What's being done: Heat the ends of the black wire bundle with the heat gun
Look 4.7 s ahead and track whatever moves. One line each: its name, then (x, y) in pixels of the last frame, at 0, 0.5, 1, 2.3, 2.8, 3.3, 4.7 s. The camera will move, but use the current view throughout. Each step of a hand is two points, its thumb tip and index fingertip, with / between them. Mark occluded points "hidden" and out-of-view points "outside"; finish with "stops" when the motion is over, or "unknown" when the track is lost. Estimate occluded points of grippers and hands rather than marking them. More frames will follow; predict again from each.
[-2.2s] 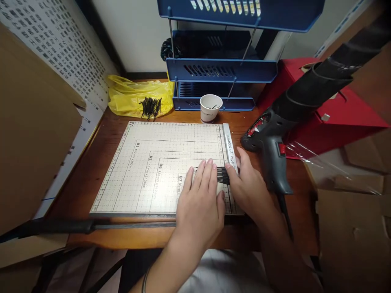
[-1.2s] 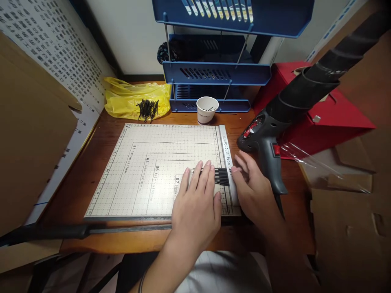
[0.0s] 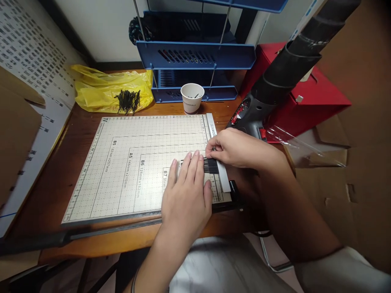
black wire bundle: (208, 166) (208, 166) (207, 165) (207, 165) (199, 165) stops
left hand: (209, 179)/(202, 155) (209, 179)/(203, 156) (209, 180)/(203, 156) (210, 180)/(203, 156) (219, 198)/(214, 171) (223, 201)/(219, 174) (224, 173)/(217, 153)
right hand: (211, 154)/(210, 160) (213, 154)/(214, 159) (219, 171)/(217, 178) (230, 163)/(227, 168) (228, 162)/(225, 165) (229, 161)/(225, 165) (259, 146)/(258, 144)

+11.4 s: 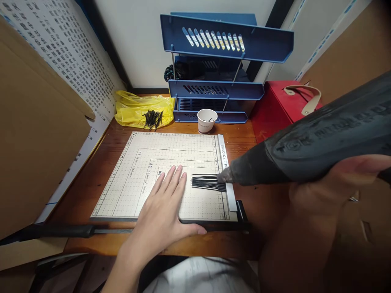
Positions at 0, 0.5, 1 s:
left hand: (205, 231)/(188, 172) (203, 212)/(187, 172) (207, 227)/(187, 173)

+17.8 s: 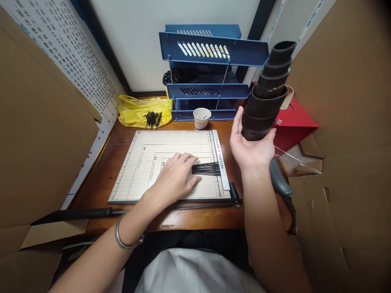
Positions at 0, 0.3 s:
right hand: (278, 123)/(258, 104) (270, 126)/(256, 112)

